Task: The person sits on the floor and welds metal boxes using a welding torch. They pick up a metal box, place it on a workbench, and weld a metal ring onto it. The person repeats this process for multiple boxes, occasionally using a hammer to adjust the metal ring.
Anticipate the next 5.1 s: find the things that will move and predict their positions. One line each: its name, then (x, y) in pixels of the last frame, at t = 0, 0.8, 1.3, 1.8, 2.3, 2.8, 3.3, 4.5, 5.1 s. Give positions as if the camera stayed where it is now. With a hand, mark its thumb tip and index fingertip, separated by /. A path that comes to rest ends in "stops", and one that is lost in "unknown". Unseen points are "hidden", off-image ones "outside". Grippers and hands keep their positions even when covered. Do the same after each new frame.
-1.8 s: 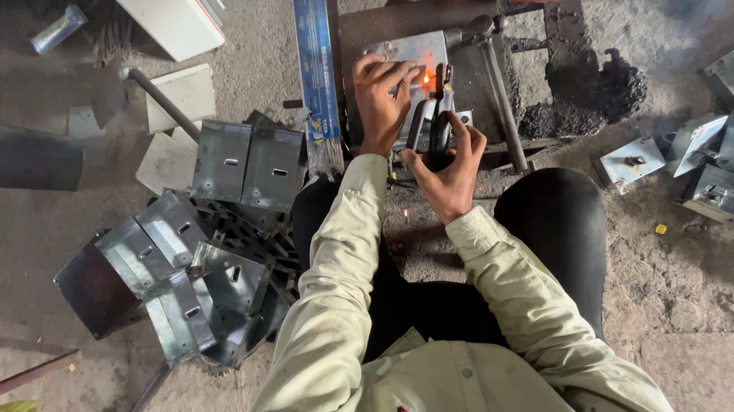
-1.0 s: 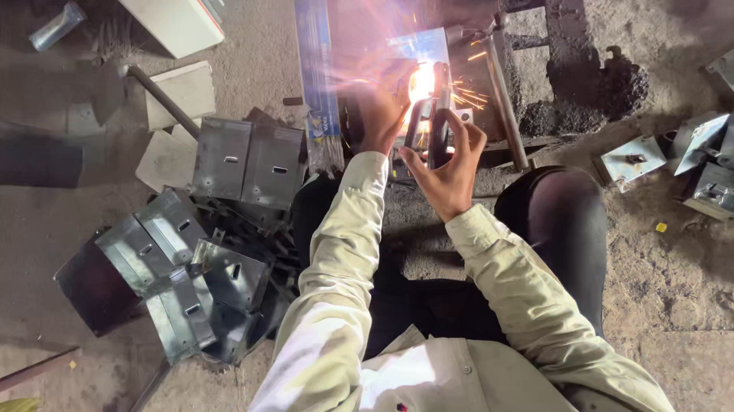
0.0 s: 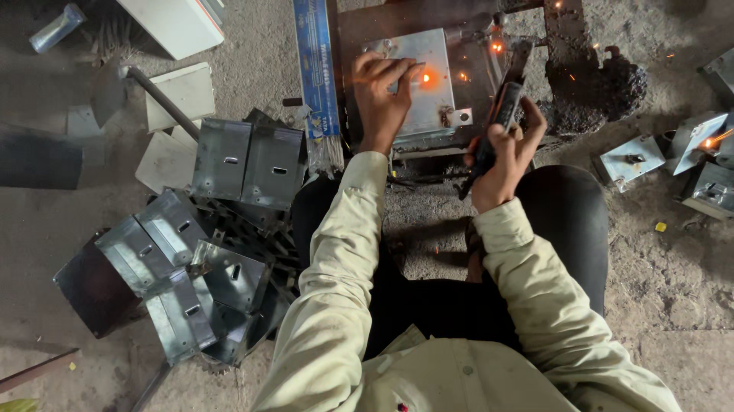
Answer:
black welding electrode holder: (501, 112) (637, 267) (695, 319) (695, 319) (637, 274) (631, 246) (616, 119) (473, 127) (475, 127)
galvanized metal box with ring latch: (409, 82) (420, 84) (407, 79) (433, 146) (423, 125) (453, 123) (435, 93) (432, 79) (432, 79)
left hand: (417, 66)/(413, 62) (465, 126)/(384, 111) (348, 107)/(391, 100) (374, 174)/(442, 166) (364, 173)/(438, 169) (425, 164)/(400, 81) (394, 131)/(367, 64) (326, 137)/(313, 141) (323, 138)/(313, 145)
right hand: (496, 130)/(523, 98) (650, 250)/(620, 242) (694, 256)/(695, 238) (451, 106)/(489, 45) (644, 263)/(642, 262) (650, 241)/(596, 231) (663, 144)/(637, 146) (416, 149)/(466, 110) (417, 149)/(464, 109)

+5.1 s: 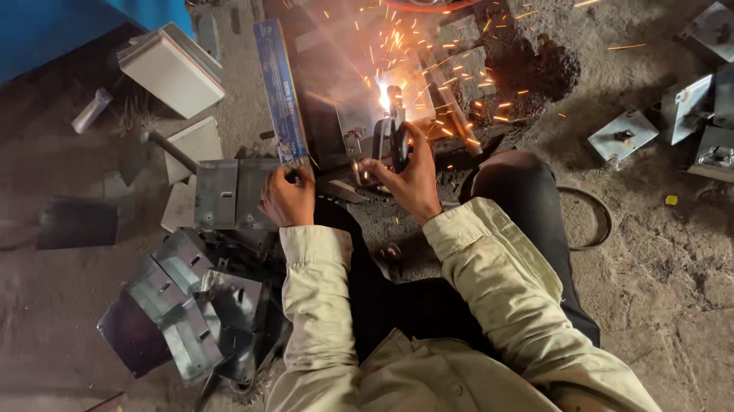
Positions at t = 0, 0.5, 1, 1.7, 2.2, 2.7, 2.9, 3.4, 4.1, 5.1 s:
black welding electrode holder: (392, 135) (392, 136) (419, 120) (462, 131) (473, 131) (468, 136) (468, 136) (658, 177) (667, 161) (636, 194)
left hand: (301, 172)/(295, 179) (307, 183)/(293, 187) (308, 182)/(299, 185) (306, 196)/(300, 195) (298, 192)/(292, 195) (300, 186)/(287, 187) (295, 183)/(286, 175) (287, 161)/(286, 163) (303, 139)/(269, 145) (292, 119)/(288, 122)
right hand: (365, 164)/(406, 123) (363, 167)/(407, 122) (392, 147)/(430, 117) (477, 123)/(466, 125) (492, 127)/(472, 132) (489, 125)/(470, 129) (491, 124)/(472, 124) (685, 170)/(661, 174) (684, 167)/(653, 170) (662, 191)/(631, 180)

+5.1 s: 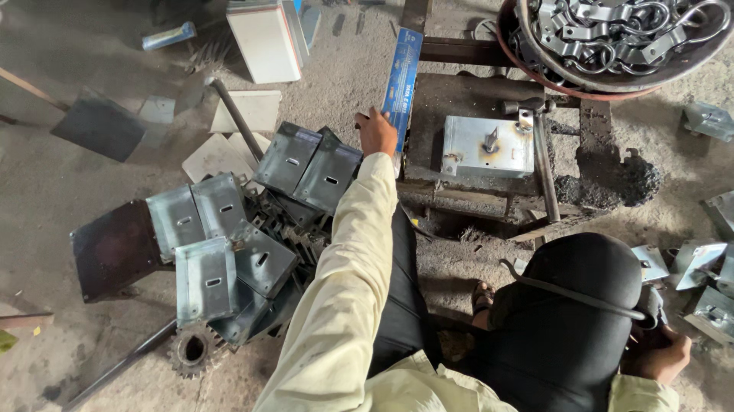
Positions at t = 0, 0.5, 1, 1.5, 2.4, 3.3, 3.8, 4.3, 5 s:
black welding electrode holder: (654, 318) (678, 329) (611, 216) (619, 222) (641, 178) (637, 191) (609, 210) (589, 207) (578, 212)
long thin welding rod: hidden hidden hidden hidden (366, 350) (553, 179) (534, 153) (447, 101) (507, 128)
left hand: (385, 111)/(378, 112) (365, 155)/(357, 156) (372, 171)/(366, 172) (363, 218)/(348, 208) (322, 243)/(335, 232) (558, 182)/(570, 162) (534, 159)/(544, 148) (457, 110)/(443, 94) (510, 153)/(514, 147)
right hand: (674, 325)/(648, 306) (695, 337)/(682, 319) (633, 235)/(614, 219) (620, 242)/(612, 223) (625, 199)/(645, 191) (617, 213)/(636, 206) (598, 228)/(590, 206) (580, 227)/(570, 204) (570, 232)/(563, 209)

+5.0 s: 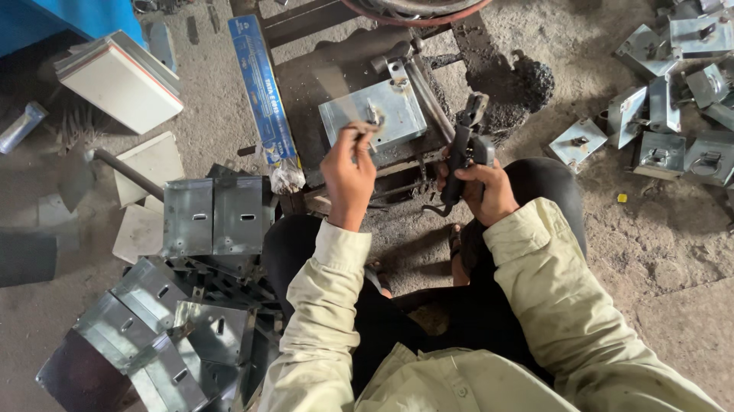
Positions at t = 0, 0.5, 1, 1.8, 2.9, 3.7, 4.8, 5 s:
black welding electrode holder: (464, 149) (442, 157) (442, 155) (442, 159) (461, 156) (548, 201) (654, 232) (657, 233)
long thin welding rod: (347, 109) (314, 141) (304, 148) (305, 154) (366, 127) (488, 98) (589, 107) (546, 111)
left hand: (365, 131)/(365, 123) (337, 134)/(329, 132) (345, 136)/(335, 134) (351, 138)/(342, 137) (338, 139)/(325, 129) (277, 122)/(261, 108) (241, 134)/(239, 127) (243, 132)/(241, 126)
right hand: (465, 174)/(452, 151) (445, 182)/(428, 157) (441, 182)/(431, 159) (438, 184)/(426, 165) (454, 183)/(462, 143) (501, 215)/(583, 172) (672, 204)/(673, 208) (666, 218)/(672, 220)

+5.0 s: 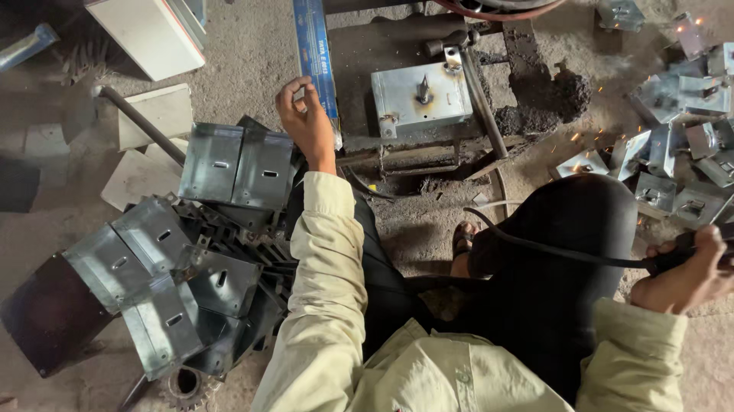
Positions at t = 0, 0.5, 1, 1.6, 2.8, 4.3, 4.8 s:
black welding electrode holder: (692, 250) (540, 200) (538, 201) (536, 202) (548, 216) (635, 197) (435, 261)
long thin welding rod: (615, 121) (514, 100) (521, 117) (514, 107) (502, 124) (651, 126) (422, 137)
left hand: (309, 86)/(308, 80) (308, 84)/(308, 80) (309, 78)/(307, 76) (311, 79)/(309, 77) (311, 82)/(311, 79) (313, 78)/(311, 75) (293, 90)/(294, 83)
right hand: (705, 236)/(706, 240) (497, 216)/(581, 170) (499, 222)/(573, 177) (497, 219)/(571, 174) (507, 245)/(582, 202) (652, 213)/(647, 183) (429, 287)/(450, 247)

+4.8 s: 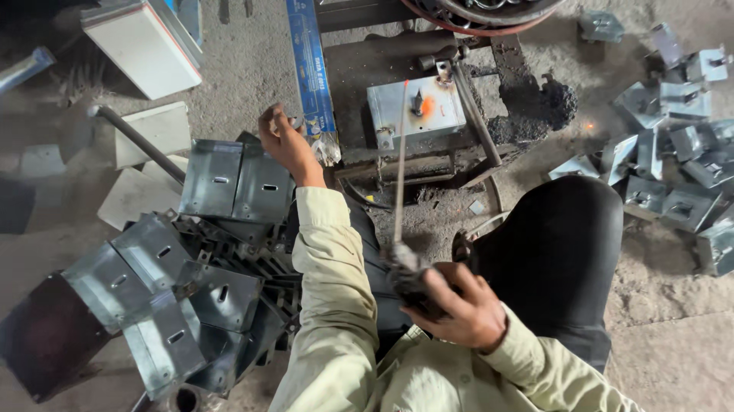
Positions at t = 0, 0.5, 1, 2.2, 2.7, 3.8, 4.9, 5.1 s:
black welding electrode holder: (415, 280) (405, 264) (403, 254) (385, 247) stops
right hand: (410, 307)/(429, 266) (409, 297)/(404, 250) (408, 295)/(407, 243) (397, 293)/(389, 235) (397, 286)/(389, 241) (398, 285)/(388, 242) (399, 287)/(390, 236) (400, 285)/(390, 236)

